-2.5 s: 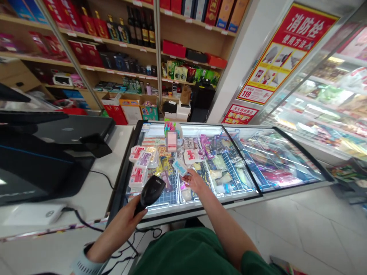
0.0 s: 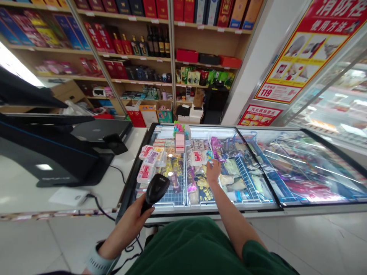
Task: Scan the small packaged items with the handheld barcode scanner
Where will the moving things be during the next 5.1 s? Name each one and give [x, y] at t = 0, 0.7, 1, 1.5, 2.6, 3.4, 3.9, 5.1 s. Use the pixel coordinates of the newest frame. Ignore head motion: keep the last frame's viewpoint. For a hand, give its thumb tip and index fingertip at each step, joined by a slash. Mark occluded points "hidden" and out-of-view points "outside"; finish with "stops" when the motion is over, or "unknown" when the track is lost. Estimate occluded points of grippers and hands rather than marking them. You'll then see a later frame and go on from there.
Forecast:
black handheld barcode scanner: [156, 190] [142, 196] [139, 198] [142, 194] [179, 179] [181, 177] [180, 177] [167, 182]
small clear box with purple label: [152, 158] [152, 158] [152, 158] [153, 158] [197, 158] stops
left hand: [153, 206]/[153, 193] [140, 214]/[141, 201] [137, 215]/[137, 202] [140, 211]/[140, 199] [174, 193]/[175, 181] [176, 190]/[178, 181] [175, 190]/[176, 179] [163, 196]/[163, 185]
right hand: [209, 162]/[211, 160] [156, 165]/[159, 169] [151, 163]/[155, 167] [156, 164]/[157, 166] [207, 162]/[205, 161] [207, 164]/[205, 163] [207, 164]/[206, 163] [204, 163]/[205, 164]

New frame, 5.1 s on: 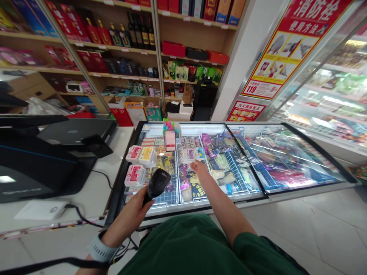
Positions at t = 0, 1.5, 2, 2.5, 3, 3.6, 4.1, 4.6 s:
black handheld barcode scanner: [158, 184] [107, 216] [123, 206] [160, 187] [168, 184] [165, 186] [161, 189] [158, 191]
small clear box with red label: [134, 174] [134, 175] [152, 170] [175, 164] [182, 165] [191, 160] [196, 156] [200, 153]
left hand: [153, 199]/[154, 187] [105, 236]/[105, 224] [121, 223]/[121, 210] [155, 203]/[156, 189] [163, 199]/[164, 185] [161, 200]/[162, 188] [157, 205]/[157, 195] [153, 207]/[154, 194]
right hand: [195, 160]/[196, 162] [133, 180]/[137, 182] [159, 174]/[158, 175] [185, 169]/[183, 168] [192, 170]/[190, 168] [199, 166]/[197, 165] unknown

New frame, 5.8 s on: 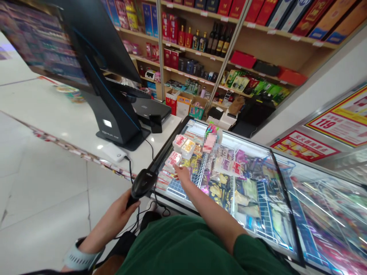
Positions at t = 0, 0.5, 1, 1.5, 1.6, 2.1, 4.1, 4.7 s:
black handheld barcode scanner: [143, 185] [147, 183] [186, 180] [204, 179] [204, 179] [201, 177] hidden [190, 176]
small clear box with red label: [174, 160] [178, 161] [200, 166] [210, 169] [211, 169] [211, 169] [212, 162] [212, 162]
small clear box with yellow label: hidden [171, 160] [171, 160] [171, 160] [171, 160] [171, 160] [175, 162] [204, 164]
left hand: [140, 201]/[140, 193] [145, 198]/[145, 189] [181, 192]/[183, 181] [197, 190]/[199, 180] [198, 189]/[199, 179] [196, 187]/[196, 178] unknown
right hand: [174, 165]/[177, 169] [181, 167]/[180, 169] [207, 173]/[205, 172] [219, 176]/[216, 174] [220, 176]/[217, 174] [216, 176]/[215, 177] [179, 167]/[180, 169] [214, 172]/[212, 171]

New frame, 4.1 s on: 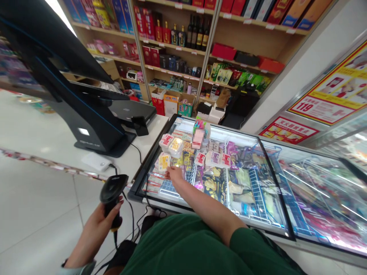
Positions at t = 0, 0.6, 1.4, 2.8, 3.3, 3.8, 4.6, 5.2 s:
black handheld barcode scanner: hidden [174, 175] [191, 175] [180, 178] [132, 182] [119, 185] [175, 177] [192, 177]
small clear box with yellow label: [164, 162] [192, 161] [199, 162] [202, 157] stops
small clear box with red label: hidden [165, 160] [165, 160] [165, 160] [165, 160] [165, 160] [194, 164] [205, 167]
right hand: [168, 167]/[168, 169] [201, 167]/[200, 166] [210, 169]/[209, 168] [202, 169]/[203, 170] [173, 164]/[176, 168] [163, 165]/[165, 168] [201, 168]/[199, 168] [211, 173]/[209, 171]

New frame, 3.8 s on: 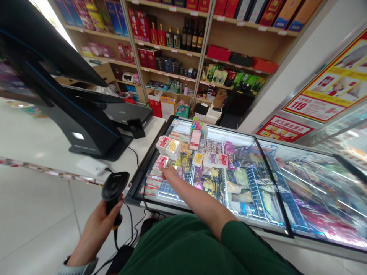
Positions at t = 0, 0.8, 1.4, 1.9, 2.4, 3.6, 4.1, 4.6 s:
black handheld barcode scanner: [114, 189] [171, 180] [188, 179] [186, 178] [182, 179] [124, 183] [116, 189] [118, 188]
small clear box with red label: [162, 163] [190, 166] [199, 168] [198, 167] [200, 165] [200, 159] stops
left hand: [124, 200]/[121, 196] [165, 193]/[168, 183] [182, 192]/[184, 181] [180, 190]/[182, 180] [176, 191]/[178, 180] [129, 196]/[125, 192] [122, 200]/[120, 196] [124, 199]/[121, 195]
right hand: [160, 168]/[163, 170] [198, 169]/[196, 169] [208, 174]/[206, 172] [207, 172]/[206, 171] [204, 170]/[205, 173] [179, 169]/[180, 172] [156, 169]/[167, 165] [162, 169]/[171, 164]

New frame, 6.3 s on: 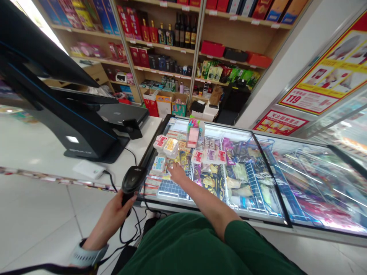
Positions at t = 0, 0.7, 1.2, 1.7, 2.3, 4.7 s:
black handheld barcode scanner: [132, 182] [141, 178] [156, 178] [176, 182] [172, 183] hidden
small clear box with purple label: [170, 165] [183, 172] [191, 162] [193, 161] [198, 156] [198, 156]
left hand: [136, 195]/[134, 189] [144, 191]/[142, 186] [155, 193]/[155, 181] [171, 196]/[174, 185] [167, 196]/[169, 184] unknown
right hand: [172, 176]/[168, 169] [181, 179]/[187, 171] [198, 163]/[193, 165] [204, 162]/[197, 164] [201, 165]/[202, 166] [163, 168]/[164, 171]

